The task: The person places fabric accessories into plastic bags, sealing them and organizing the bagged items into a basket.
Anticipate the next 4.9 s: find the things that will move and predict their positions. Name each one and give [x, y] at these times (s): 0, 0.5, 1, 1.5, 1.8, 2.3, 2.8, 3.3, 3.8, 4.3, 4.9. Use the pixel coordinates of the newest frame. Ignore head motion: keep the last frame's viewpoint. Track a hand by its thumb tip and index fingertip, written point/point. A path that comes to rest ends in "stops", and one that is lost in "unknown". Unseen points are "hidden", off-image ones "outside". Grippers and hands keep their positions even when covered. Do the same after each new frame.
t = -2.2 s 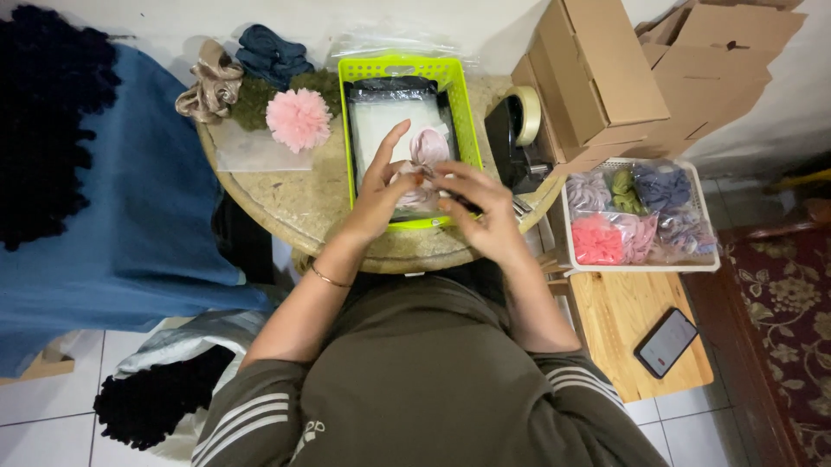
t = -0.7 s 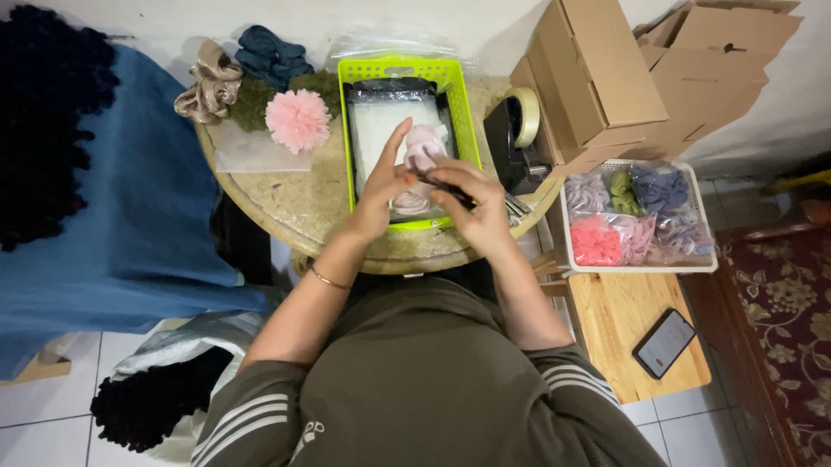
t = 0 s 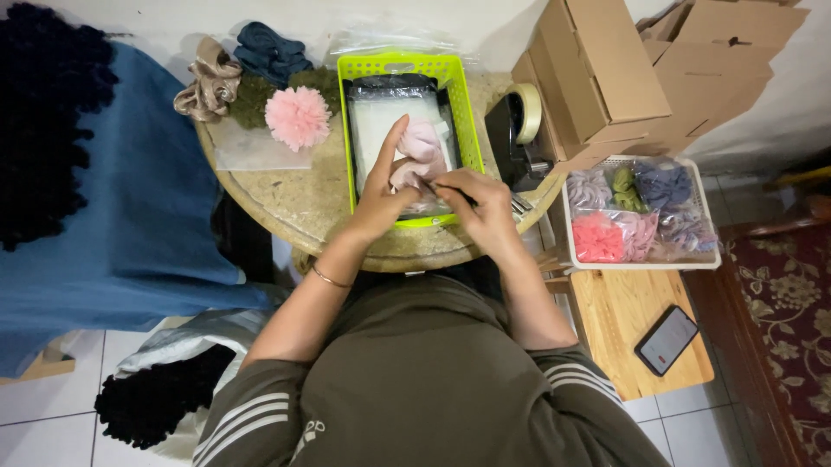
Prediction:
black thread snips: [453, 192] [458, 189] [444, 200] [459, 189] [444, 198] [455, 190] [470, 186] [455, 189] [443, 207] [463, 188] [448, 197]
left hand: [421, 194]/[406, 111] [425, 198]/[416, 121] [410, 170]/[393, 114] [420, 192]/[408, 122] [416, 188]/[407, 123] [424, 185]/[411, 122] [416, 190]/[411, 123] [418, 190]/[410, 122] [418, 176]/[401, 117] [417, 186]/[407, 128] [413, 171]/[407, 121]
right hand: [437, 188]/[433, 181] [442, 182]/[435, 171] [424, 200]/[418, 187] [444, 180]/[436, 173] [423, 200]/[420, 185] [438, 194]/[437, 177] [451, 173]/[445, 167] [435, 183]/[431, 171] [425, 207]/[422, 191] [446, 173]/[440, 166] [426, 198]/[423, 181]

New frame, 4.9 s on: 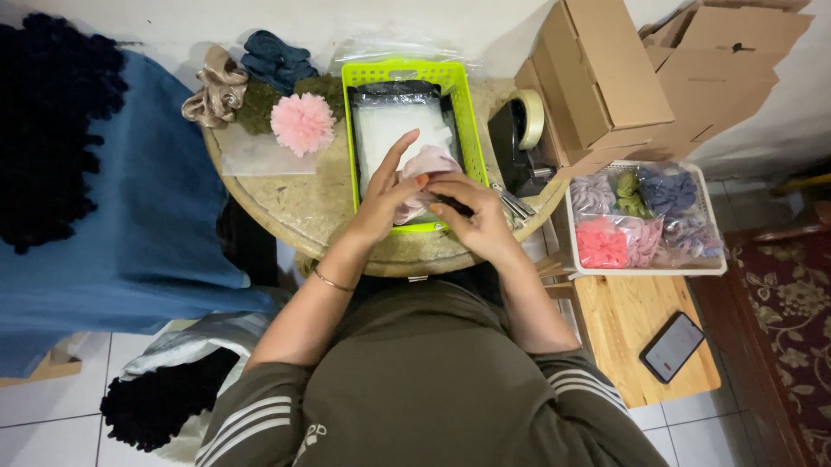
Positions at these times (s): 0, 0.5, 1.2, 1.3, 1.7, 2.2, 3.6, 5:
black thread snips: [451, 204] [478, 195] [477, 192] [477, 191] [477, 190] [454, 211] [454, 208] [458, 200]
left hand: [416, 178]/[410, 128] [436, 199]/[415, 128] [430, 194]/[414, 126] [430, 196]/[415, 128] [427, 198]/[416, 130] [410, 164]/[402, 123] [415, 193]/[412, 139] [419, 184]/[421, 135]
right hand: [429, 205]/[425, 188] [458, 184]/[450, 178] [440, 189]/[436, 181] [446, 186]/[442, 178] [458, 180]/[456, 169] [431, 214]/[430, 197] [432, 209]/[428, 193] [445, 196]/[436, 186]

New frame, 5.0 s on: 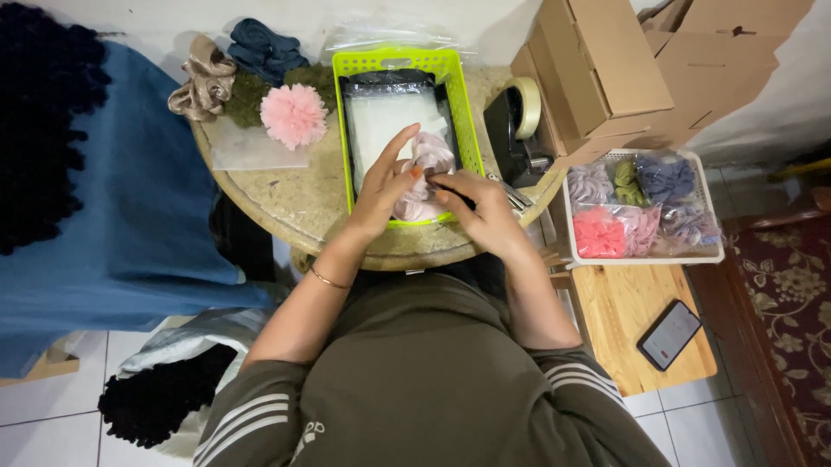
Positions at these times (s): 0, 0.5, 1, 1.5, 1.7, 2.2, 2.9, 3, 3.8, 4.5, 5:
black thread snips: [453, 193] [469, 185] [449, 210] [457, 191] [450, 187] [457, 187] [466, 187] [467, 187] [475, 194] [460, 200] [457, 202]
left hand: [413, 177]/[415, 126] [423, 191]/[419, 122] [414, 175]/[410, 121] [427, 196]/[426, 131] [427, 197]/[427, 133] [429, 194]/[427, 134] [431, 195]/[427, 132] [427, 194]/[423, 129] [433, 200]/[420, 124] [425, 190]/[412, 119] [431, 203]/[416, 125]
right hand: [440, 189]/[431, 179] [449, 182]/[444, 171] [427, 215]/[424, 197] [437, 187]/[434, 170] [432, 182]/[428, 164] [440, 179]/[438, 168] [442, 180]/[438, 173] [449, 173]/[443, 165] [448, 191]/[448, 173] [441, 195]/[438, 182] [437, 195]/[428, 182]

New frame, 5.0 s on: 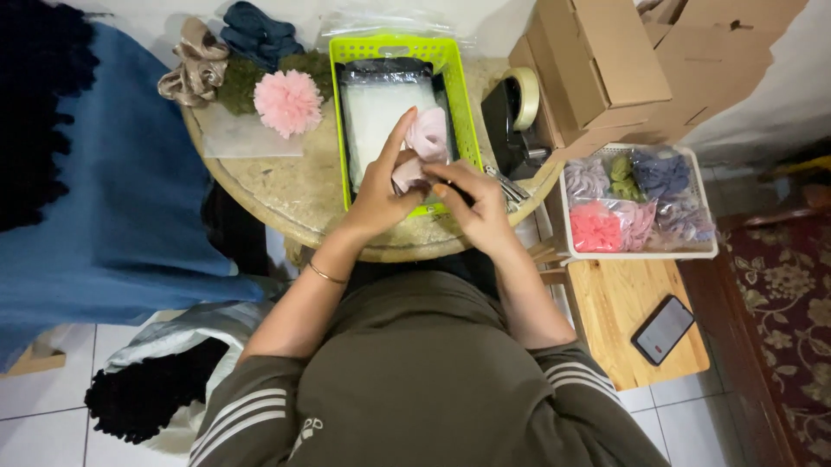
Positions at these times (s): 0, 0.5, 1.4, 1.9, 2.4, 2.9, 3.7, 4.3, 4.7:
pale pink satin scrunchie: [421, 149] [421, 153] [417, 160] [403, 161] [424, 147] [404, 131] [377, 110] [373, 142] [389, 140]
black thread snips: [454, 189] [455, 186] [466, 182] [461, 187] [478, 152] [447, 177] [513, 196] [442, 231] [450, 227]
left hand: [428, 191]/[413, 109] [411, 179]/[409, 110] [402, 173]/[407, 130] [399, 147]/[399, 139] [413, 129]/[407, 106] [401, 136]/[397, 119] [378, 101]/[374, 82] [368, 136]/[361, 116] [387, 130]/[374, 117]
right hand: [435, 182]/[425, 168] [436, 181]/[430, 168] [449, 172]/[441, 163] [443, 174]/[438, 161] [446, 153]/[463, 117] [415, 179]/[417, 143] [498, 200]/[511, 173] [439, 235]/[434, 218] [448, 225]/[448, 213]

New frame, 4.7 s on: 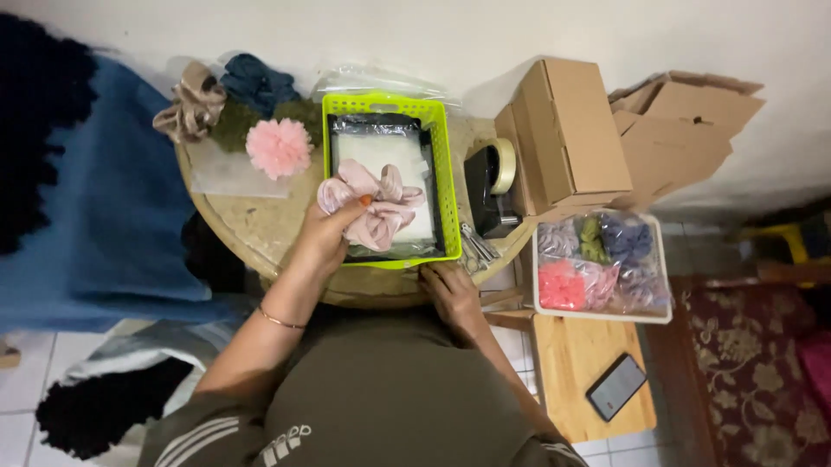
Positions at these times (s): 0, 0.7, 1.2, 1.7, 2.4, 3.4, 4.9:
pale pink satin scrunchie: [371, 204] [444, 201] [421, 205] [475, 191] [463, 211] [437, 246] [427, 235]
clear plastic bag: hidden hidden hidden hidden [380, 190] [383, 199] [388, 175]
left hand: [370, 196]/[360, 179] [406, 190]/[402, 173] [420, 203]/[410, 175] [384, 230]/[394, 195] [345, 241]/[354, 235] [371, 179]/[382, 175] [375, 147]/[381, 151]
right hand: [420, 281]/[422, 270] [443, 209]/[442, 218] [423, 201]/[423, 169] [495, 169]/[497, 158] [481, 190]/[482, 181] [437, 222]/[436, 199] [425, 207]/[426, 184]

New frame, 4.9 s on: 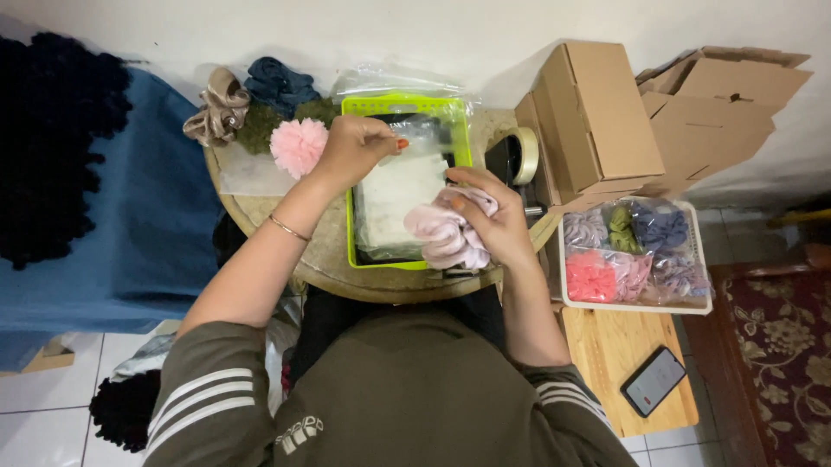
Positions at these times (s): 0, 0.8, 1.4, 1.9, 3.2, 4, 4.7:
pale pink satin scrunchie: [452, 227] [471, 161] [475, 146] [560, 156] [451, 222] [440, 240] [481, 250]
clear plastic bag: [410, 169] [410, 157] [433, 125] [536, 71] [421, 172] [427, 184] [436, 193]
left hand: [396, 142]/[402, 145] [435, 123]/[437, 127] [411, 189]/[399, 187] [421, 167]/[428, 134] [414, 167]/[411, 176] [408, 173]/[399, 169] [403, 182]/[414, 164]
right hand: [448, 199]/[449, 175] [463, 153]/[474, 91] [483, 107]/[481, 110] [602, 110]/[597, 112] [447, 192]/[441, 189] [434, 213]/[427, 215] [485, 221]/[489, 207]

